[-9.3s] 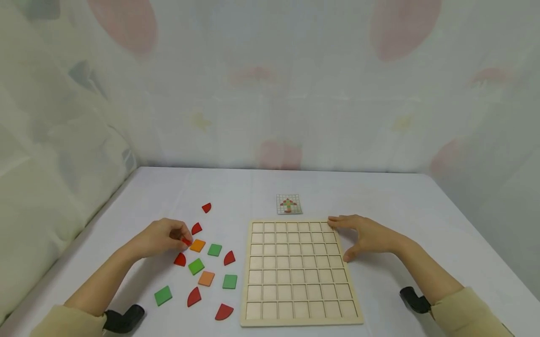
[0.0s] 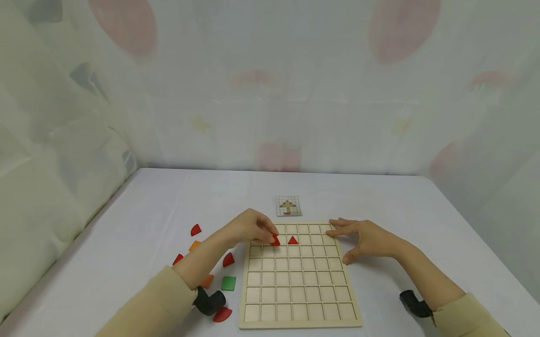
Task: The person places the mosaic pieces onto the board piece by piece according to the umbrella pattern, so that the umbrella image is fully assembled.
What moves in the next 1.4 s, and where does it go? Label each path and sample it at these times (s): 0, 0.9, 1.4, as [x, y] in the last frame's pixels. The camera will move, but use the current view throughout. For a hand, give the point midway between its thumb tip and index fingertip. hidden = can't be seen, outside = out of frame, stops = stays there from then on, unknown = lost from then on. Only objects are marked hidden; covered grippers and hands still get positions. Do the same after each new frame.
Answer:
red quarter-circle tile: [275, 241] [277, 248] [280, 253]
left hand: [269, 239] [275, 247] [279, 249]

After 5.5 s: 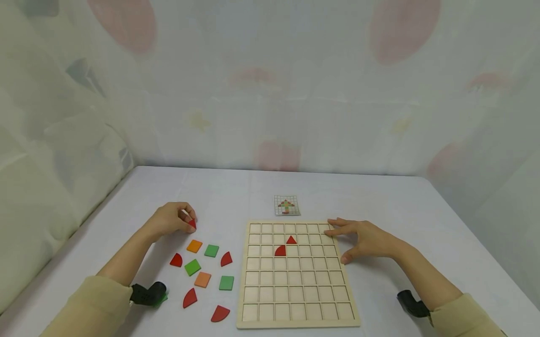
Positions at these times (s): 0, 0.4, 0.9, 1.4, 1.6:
red quarter-circle tile: [192, 224] [192, 225] [204, 218] [229, 219] hidden
left hand: [187, 226] [187, 223] [200, 214] [225, 216] unknown

